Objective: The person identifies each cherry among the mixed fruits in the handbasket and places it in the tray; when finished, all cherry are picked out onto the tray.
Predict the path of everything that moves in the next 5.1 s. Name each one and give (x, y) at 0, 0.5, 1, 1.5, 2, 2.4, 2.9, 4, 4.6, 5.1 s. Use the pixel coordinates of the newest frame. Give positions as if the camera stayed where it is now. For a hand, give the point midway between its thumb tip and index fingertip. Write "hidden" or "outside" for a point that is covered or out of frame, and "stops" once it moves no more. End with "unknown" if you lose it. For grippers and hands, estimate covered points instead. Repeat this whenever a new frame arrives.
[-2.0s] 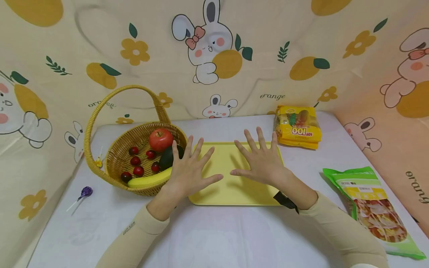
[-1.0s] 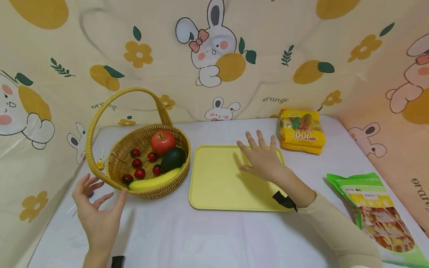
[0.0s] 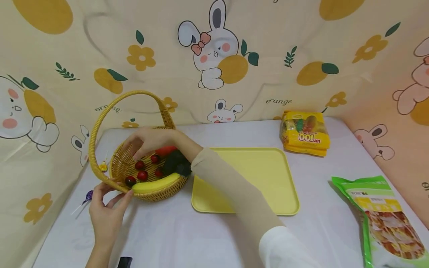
red cherry: (142, 176) (142, 176) (143, 178) (144, 176) (184, 131) (208, 143) (210, 151) stops
right hand: (133, 157) (137, 170) (139, 176) (145, 175) (185, 134) (210, 144) (211, 152) (206, 143) (126, 163) (123, 176)

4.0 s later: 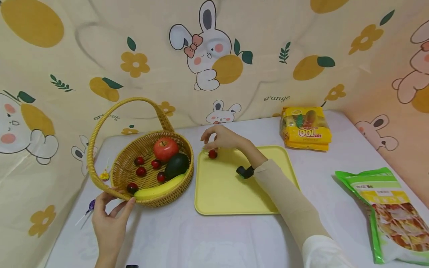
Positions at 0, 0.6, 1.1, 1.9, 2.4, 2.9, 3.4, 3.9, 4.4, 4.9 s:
red cherry: (132, 188) (132, 188) (132, 188) (131, 187) (130, 188) (163, 137) (218, 141) (222, 150) (223, 155) (223, 156)
right hand: (205, 145) (125, 170) (124, 183) (132, 188) (131, 186) (165, 139) (219, 142) (225, 150) (226, 156) (225, 154)

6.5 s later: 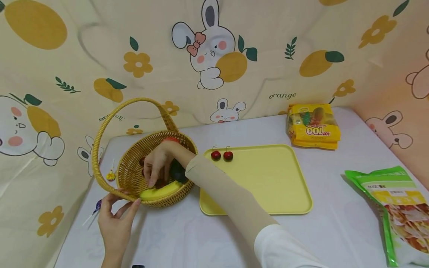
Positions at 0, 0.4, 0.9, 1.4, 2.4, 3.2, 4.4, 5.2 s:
dark red cherry: (161, 182) (158, 183) (160, 183) (214, 143) (239, 150) stops
right hand: (154, 186) (157, 181) (161, 183) (215, 148) (240, 154) (226, 142) (133, 175) (149, 184)

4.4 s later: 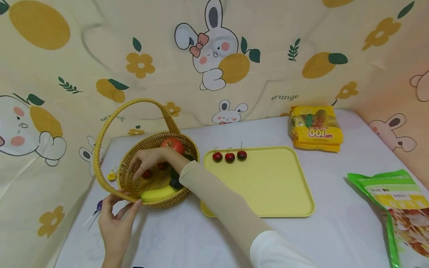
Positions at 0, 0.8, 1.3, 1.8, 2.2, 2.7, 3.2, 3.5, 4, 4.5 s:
red cherry: (147, 173) (147, 173) (167, 182) (156, 172) (212, 142) (251, 151) (250, 154) stops
right hand: (135, 176) (150, 185) (160, 185) (159, 174) (212, 146) (252, 153) (249, 153) (249, 153) (212, 139) (148, 151)

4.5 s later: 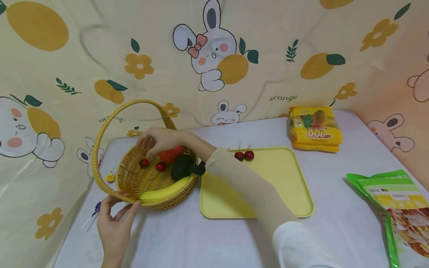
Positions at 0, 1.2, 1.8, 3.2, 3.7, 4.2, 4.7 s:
red cherry: (161, 167) hidden (158, 184) (260, 150) (260, 156) stops
right hand: (146, 152) (151, 187) (155, 185) (262, 152) (262, 156) (214, 139) (139, 151)

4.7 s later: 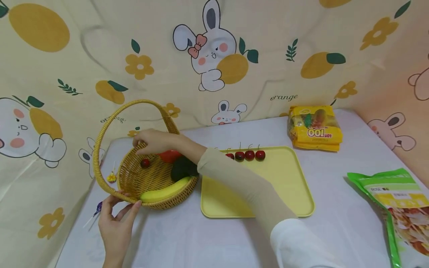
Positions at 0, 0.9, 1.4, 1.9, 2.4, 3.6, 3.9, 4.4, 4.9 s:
red cherry: (145, 163) (145, 163) (141, 168) (144, 177) (146, 181) (262, 136) (272, 142) (272, 149) (272, 153)
right hand: (140, 151) (140, 170) (140, 175) (146, 185) (150, 187) (262, 137) (271, 143) (270, 149) (269, 153)

